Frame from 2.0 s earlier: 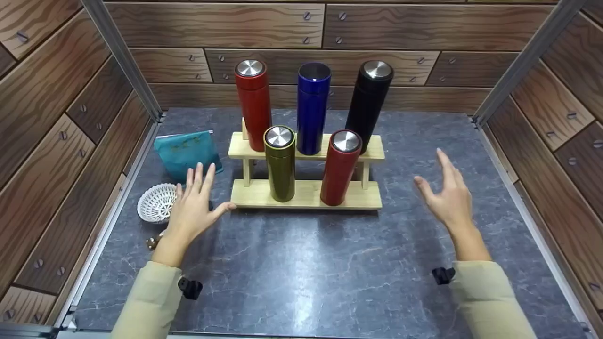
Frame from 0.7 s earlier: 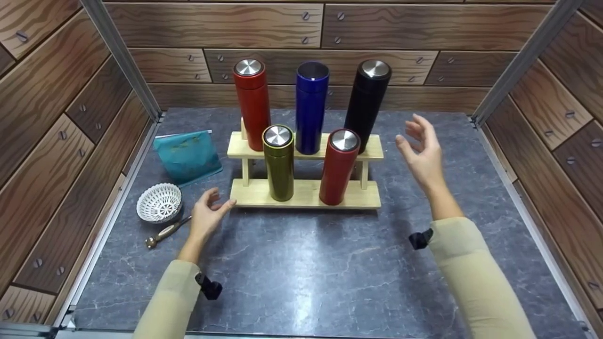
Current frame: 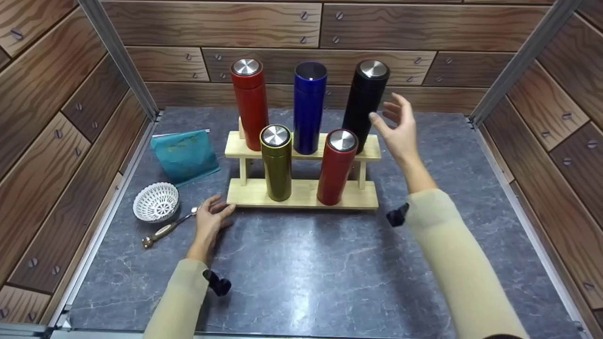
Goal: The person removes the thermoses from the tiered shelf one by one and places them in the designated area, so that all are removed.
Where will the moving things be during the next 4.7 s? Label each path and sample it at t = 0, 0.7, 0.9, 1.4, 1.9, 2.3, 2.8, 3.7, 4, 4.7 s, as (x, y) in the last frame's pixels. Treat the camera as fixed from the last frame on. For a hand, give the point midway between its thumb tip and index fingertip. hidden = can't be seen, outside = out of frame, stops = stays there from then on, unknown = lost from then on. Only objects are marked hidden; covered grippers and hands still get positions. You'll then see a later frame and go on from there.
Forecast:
black thermos: (364, 105) (363, 105) (363, 105) (371, 104) (391, 106) (407, 111) (420, 122) (411, 147) (403, 153) (401, 158)
right hand: (388, 112) (370, 109) (369, 108) (376, 108) (397, 108) (413, 112) (425, 122) (418, 147) (412, 153) (411, 157)

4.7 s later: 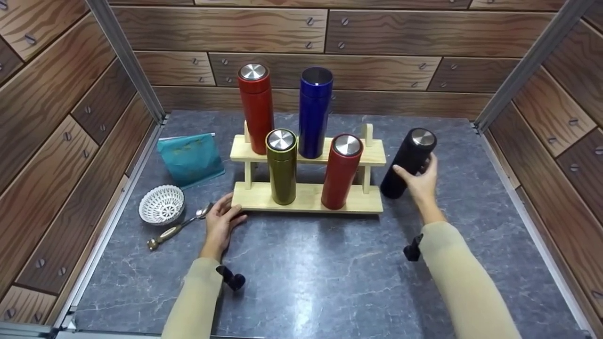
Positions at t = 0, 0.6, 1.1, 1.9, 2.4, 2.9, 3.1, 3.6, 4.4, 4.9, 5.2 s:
right hand: (416, 162) (428, 160) (441, 150) (421, 133) (397, 124) (369, 113) (361, 106) (348, 97) (333, 98) (325, 100) (321, 102)

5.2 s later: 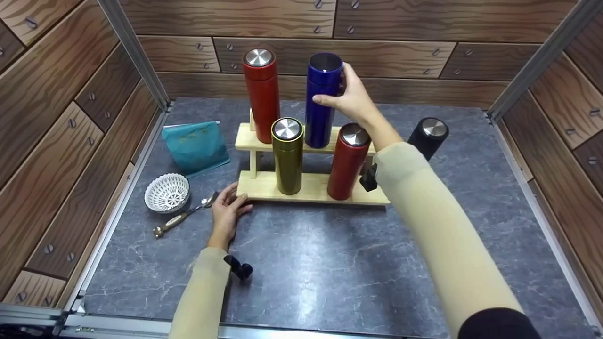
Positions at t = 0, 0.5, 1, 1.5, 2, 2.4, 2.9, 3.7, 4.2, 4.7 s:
blue thermos: (321, 101) (328, 101) (351, 97) (381, 89) (400, 98) (411, 118) (427, 138) (464, 152) (457, 156) (450, 160)
right hand: (329, 90) (338, 86) (364, 81) (393, 75) (415, 84) (428, 104) (451, 125) (484, 141) (475, 145) (468, 148)

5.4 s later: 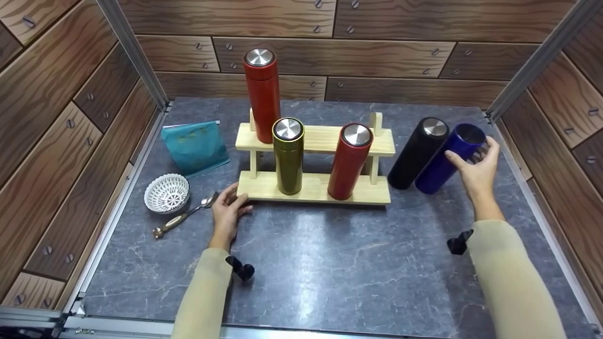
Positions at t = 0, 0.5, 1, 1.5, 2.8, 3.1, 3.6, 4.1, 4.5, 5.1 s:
right hand: (468, 150) (480, 148) (494, 129) (473, 110) (388, 89) (374, 87) (348, 83) (319, 79) (302, 75) (284, 72)

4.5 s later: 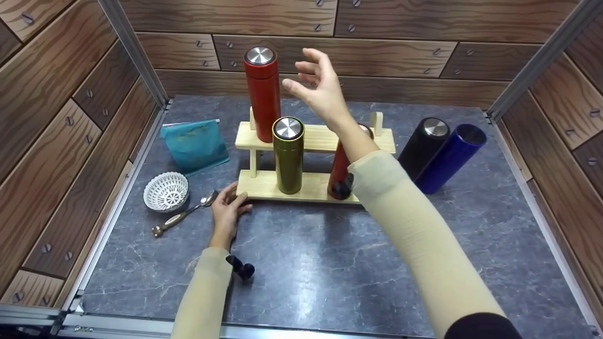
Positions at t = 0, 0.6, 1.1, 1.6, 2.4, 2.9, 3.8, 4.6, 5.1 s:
red thermos with silver lid: (264, 94) (264, 94) (264, 94) (266, 94) (283, 90) (303, 92) (339, 93) (373, 100) (388, 108)
right hand: (303, 74) (285, 71) (272, 75) (270, 76) (291, 73) (312, 71) (354, 72) (390, 79) (408, 89)

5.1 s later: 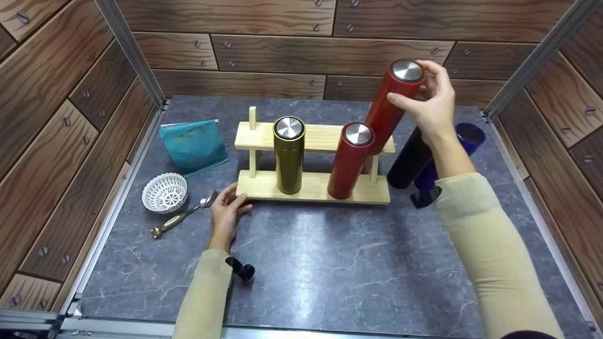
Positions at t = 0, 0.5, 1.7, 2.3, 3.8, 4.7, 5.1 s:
red thermos with silver lid: (389, 107) (406, 119) (450, 161) (480, 167) stops
right hand: (408, 89) (429, 101) (475, 149) (507, 154) (504, 151) (512, 164) (500, 178)

